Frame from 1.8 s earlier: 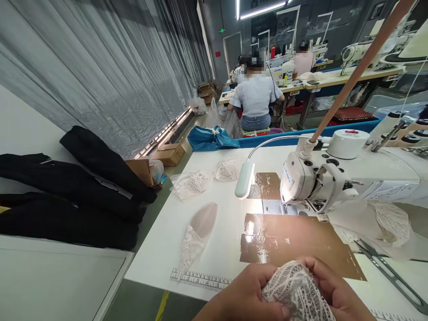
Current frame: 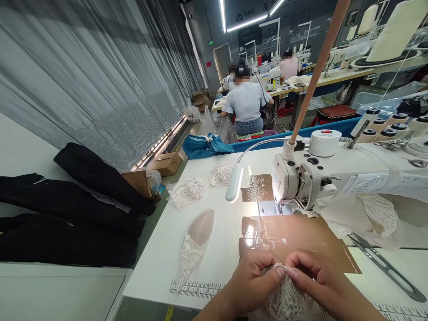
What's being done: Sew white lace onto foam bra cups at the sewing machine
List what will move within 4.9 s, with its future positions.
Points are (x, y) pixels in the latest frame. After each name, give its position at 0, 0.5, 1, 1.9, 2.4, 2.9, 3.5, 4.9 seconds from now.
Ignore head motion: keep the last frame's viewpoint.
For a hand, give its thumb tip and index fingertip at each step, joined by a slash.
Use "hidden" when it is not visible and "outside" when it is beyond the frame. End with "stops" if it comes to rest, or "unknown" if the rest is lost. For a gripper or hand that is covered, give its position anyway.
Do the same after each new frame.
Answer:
white lace bra cup: (286, 294) (286, 283) (257, 215) (271, 225) (266, 218) (268, 218) (267, 216) (232, 248)
white lace bra cup: (196, 243) (196, 243) (196, 243) (196, 243) (196, 243) (196, 243) (196, 243) (278, 267)
left hand: (286, 270)/(277, 281) (289, 266)/(278, 270) (269, 222)/(269, 230) (279, 219)/(282, 218) (270, 251)/(284, 252) (276, 222)/(282, 222) (272, 219)/(278, 211) (257, 290)/(256, 291)
right hand: (283, 269)/(297, 284) (284, 257)/(296, 271) (303, 228)/(304, 239) (301, 229)/(282, 222) (296, 221)/(282, 216) (297, 228)/(280, 221) (301, 229)/(279, 219) (282, 283)/(263, 247)

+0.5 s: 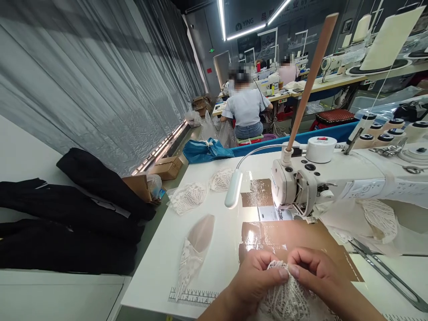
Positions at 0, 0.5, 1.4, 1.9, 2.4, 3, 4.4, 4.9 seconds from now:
white lace bra cup: (286, 292) (258, 221) (271, 231) (266, 224) (268, 224) (267, 222) (232, 255) (208, 240)
white lace bra cup: (195, 250) (195, 250) (195, 250) (195, 250) (195, 250) (195, 250) (279, 275) (287, 285)
left hand: (289, 274)/(279, 278) (269, 229)/(270, 236) (279, 225)/(282, 224) (270, 258)/(284, 260) (277, 229)/(283, 229) (273, 225)/(278, 216) (257, 299)/(256, 300) (226, 255)/(223, 242)
right hand: (284, 264)/(297, 280) (303, 234)/(304, 246) (302, 236)/(282, 228) (296, 228)/(283, 222) (298, 234)/(280, 227) (301, 235)/(280, 225) (282, 291)/(263, 254) unknown

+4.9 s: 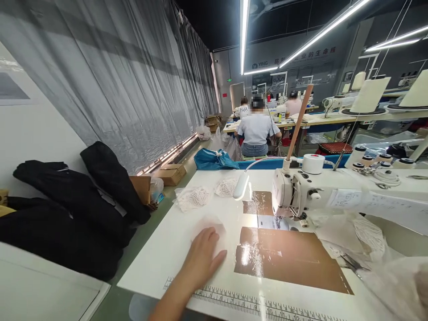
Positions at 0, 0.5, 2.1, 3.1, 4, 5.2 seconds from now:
white lace bra cup: (209, 235) (204, 243) stops
white lace bra cup: (278, 284) (286, 294) (270, 285) (277, 293) (282, 283) (262, 239)
left hand: (224, 252)/(222, 240) (281, 306)/(272, 317) (263, 281)/(270, 268) (282, 304)/(276, 299) (279, 268)/(276, 278) (281, 248)/(280, 256)

